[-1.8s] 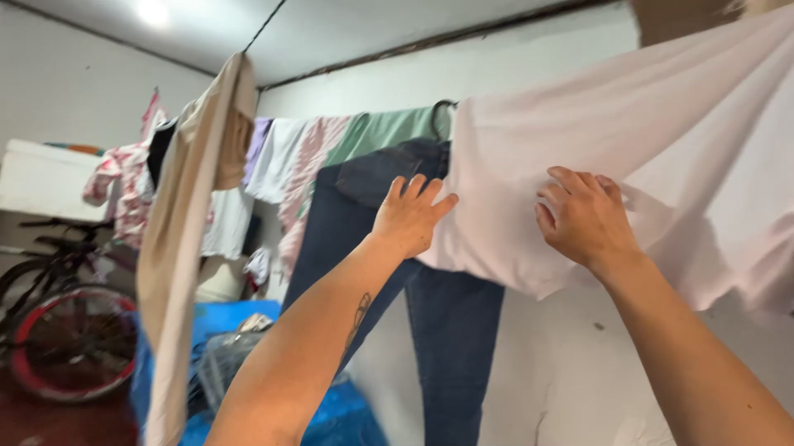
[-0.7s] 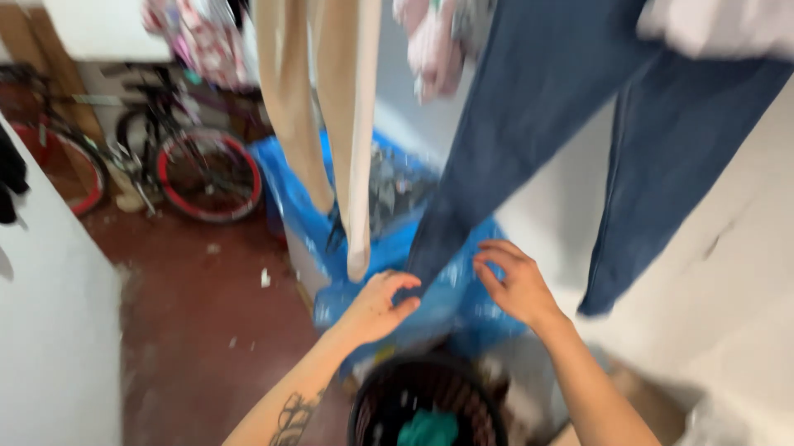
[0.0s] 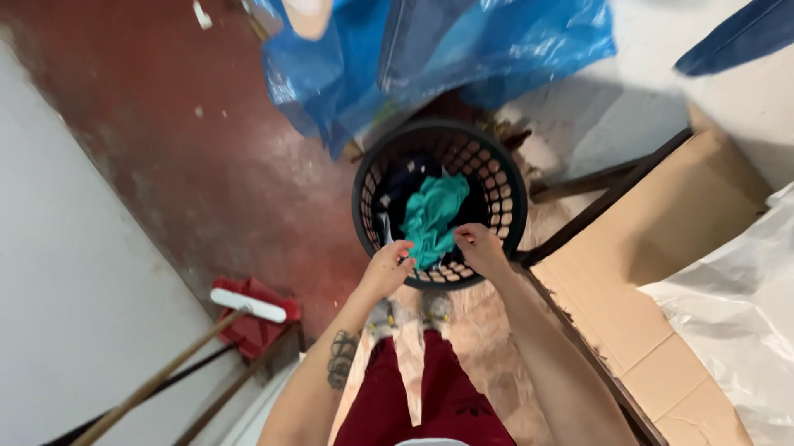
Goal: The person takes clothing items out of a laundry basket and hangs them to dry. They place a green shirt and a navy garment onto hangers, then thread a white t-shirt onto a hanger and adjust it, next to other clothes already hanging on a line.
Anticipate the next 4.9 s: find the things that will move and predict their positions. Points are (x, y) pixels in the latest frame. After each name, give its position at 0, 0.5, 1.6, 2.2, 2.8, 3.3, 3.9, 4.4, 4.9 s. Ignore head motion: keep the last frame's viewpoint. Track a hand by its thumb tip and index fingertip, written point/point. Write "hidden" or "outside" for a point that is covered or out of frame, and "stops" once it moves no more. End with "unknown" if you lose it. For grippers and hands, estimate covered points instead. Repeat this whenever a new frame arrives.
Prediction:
green Adidas t-shirt: (433, 218) (433, 218) (433, 209) (440, 206) (459, 257) (484, 315) (524, 296) (520, 337) (507, 325)
left hand: (413, 261)/(411, 244) (426, 274)/(414, 251) (424, 277)/(413, 260) (428, 250)/(419, 228) (458, 240)/(467, 245) (535, 306)/(517, 315) (500, 299)/(510, 286) (524, 301)/(539, 289) (561, 372)/(572, 346)
right hand: (455, 238)/(456, 232) (438, 260)/(439, 257) (409, 248)/(410, 254) (458, 241)/(432, 242) (482, 249)/(475, 234) (561, 253)/(590, 228) (619, 282)/(622, 248) (621, 289)/(662, 252) (494, 305)/(510, 271)

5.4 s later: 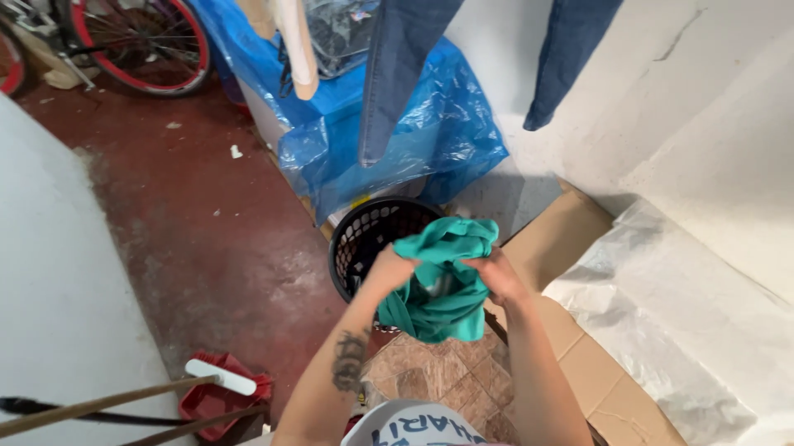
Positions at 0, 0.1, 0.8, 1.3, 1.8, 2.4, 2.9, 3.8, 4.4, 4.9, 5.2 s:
green Adidas t-shirt: (443, 279) (441, 278) (436, 279) (466, 276) (471, 271) (474, 286) (454, 269) (434, 213) (428, 273) (426, 236) (437, 242)
left hand: (424, 256)/(423, 242) (424, 232)/(433, 230) (412, 223)/(418, 190) (456, 254)/(452, 246) (454, 215)/(458, 212) (476, 259)/(483, 255) (455, 201)/(454, 206) (445, 118)/(425, 82) (444, 219)/(445, 208) (440, 191)/(450, 180) (408, 185)/(405, 166)
right hand: (461, 257)/(457, 243) (452, 271)/(454, 248) (455, 282)/(443, 267) (504, 227)/(469, 223) (512, 230)/(476, 224) (506, 235)/(484, 226) (490, 249)/(484, 244) (448, 246)/(449, 247) (462, 259)/(458, 229) (457, 231)/(451, 209) (488, 197)/(474, 203)

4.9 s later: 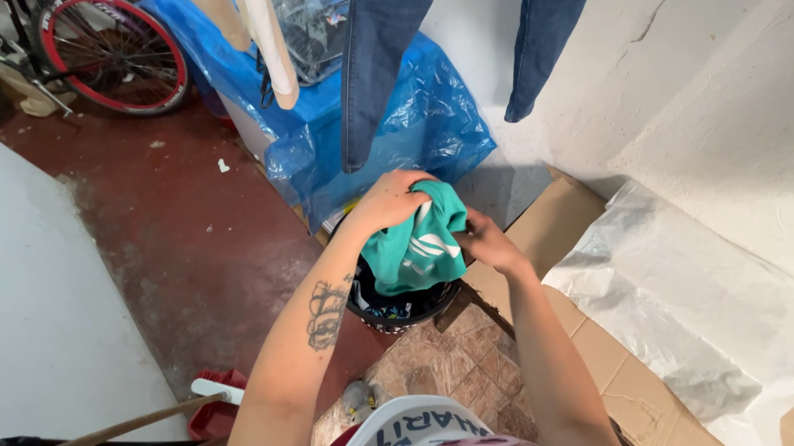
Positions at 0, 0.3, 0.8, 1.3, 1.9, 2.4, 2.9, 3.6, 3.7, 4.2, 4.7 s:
green Adidas t-shirt: (419, 242) (431, 247) (465, 241) (450, 265) (430, 266) (438, 257) (447, 225) (480, 209) (498, 202) (508, 176) (531, 94)
left hand: (428, 196)/(439, 184) (397, 192)/(393, 173) (442, 237)/(427, 221) (435, 218)/(443, 219) (472, 204)/(475, 193) (438, 184)/(441, 176) (458, 152)/(435, 136) (423, 167)/(390, 131) (413, 176)/(398, 165) (429, 98)/(415, 103) outside
right hand: (450, 234)/(443, 212) (478, 198)/(465, 204) (509, 186)/(487, 182) (505, 190)/(494, 197) (435, 238)/(433, 217) (479, 197)/(454, 193) (497, 177)/(530, 142) (529, 74)/(521, 72) (559, 60)/(550, 59) (663, 3)/(669, 7) outside

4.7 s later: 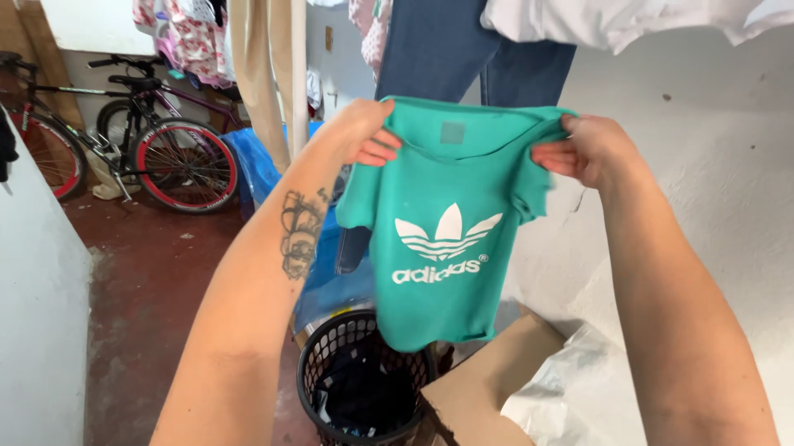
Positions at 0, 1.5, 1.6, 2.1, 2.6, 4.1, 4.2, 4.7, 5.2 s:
green Adidas t-shirt: (447, 223) outside outside (579, 8) (558, 3) (418, 77) stops
black plastic hanger: hidden hidden hidden hidden hidden hidden hidden (302, 218) (312, 236)
left hand: (391, 103)/(391, 123) outside outside outside outside (292, 189)/(281, 172) (289, 203)/(279, 188) (296, 250)/(291, 248) (315, 257)/(319, 254)
right hand: (569, 117)/(549, 127) outside outside outside outside (313, 167)/(303, 154) (288, 188)/(281, 178) (318, 227)/(320, 224) (311, 241)/(316, 238)

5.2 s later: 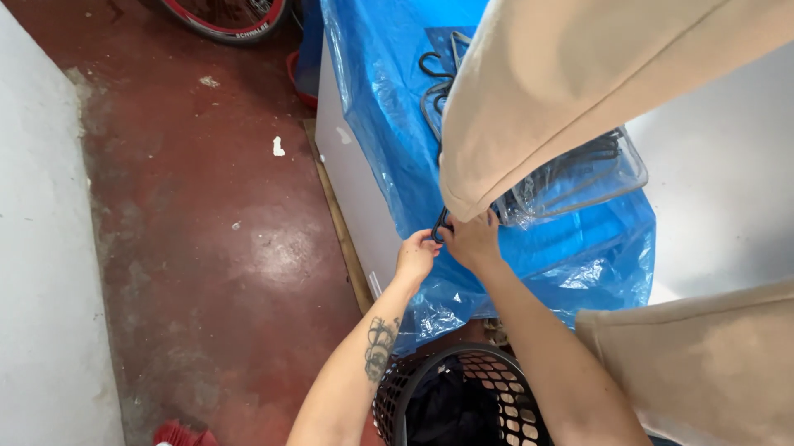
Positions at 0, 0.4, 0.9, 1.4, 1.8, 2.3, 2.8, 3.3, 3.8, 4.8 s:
black plastic hanger: (442, 217) (440, 155) (407, 194) (410, 220) (388, 314) outside hidden hidden hidden hidden
left hand: (431, 239)/(435, 229) (420, 227)/(443, 231) (382, 223)/(408, 224) (400, 244)/(410, 234) (419, 299)/(430, 292) outside unknown
right hand: (441, 230)/(450, 225) (410, 233)/(429, 241) (379, 295)/(406, 297) (413, 374)/(437, 368) (467, 397)/(480, 394) outside unknown

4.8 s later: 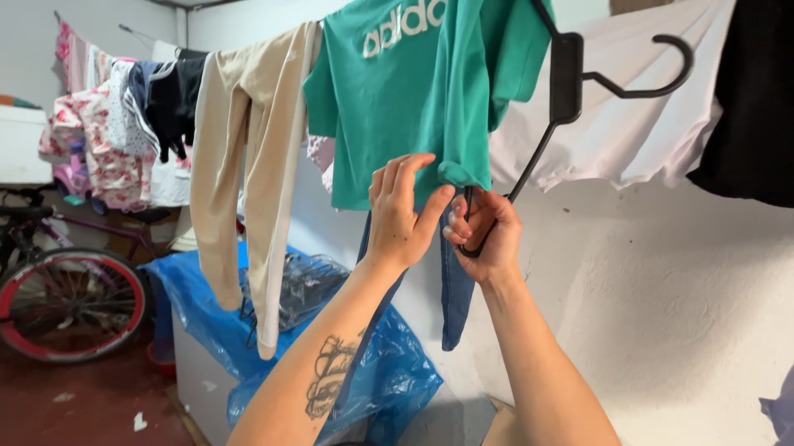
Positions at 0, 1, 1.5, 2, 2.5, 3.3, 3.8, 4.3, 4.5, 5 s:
green Adidas t-shirt: (416, 93) (422, 88) (402, 98) (399, 94) (395, 80) (449, 65) (522, 67) (663, 37) (727, 19) outside
black plastic hanger: (552, 87) (642, 61) (754, 75) (641, 124) (545, 130) (627, 27) outside outside outside outside
left hand: (449, 188)/(429, 157) (552, 199)/(527, 150) (574, 187)/(544, 123) (523, 170)/(493, 125) (488, 131)/(487, 63) (468, 182)/(457, 129) (520, 192)/(509, 142) (695, 189)/(699, 130) outside outside
right hand: (489, 190)/(475, 198) (582, 165)/(552, 157) (659, 189)/(614, 175) (606, 234)/(554, 225) (523, 233)/(476, 229) (582, 118)/(521, 121) (711, 112)/(624, 103) outside outside outside

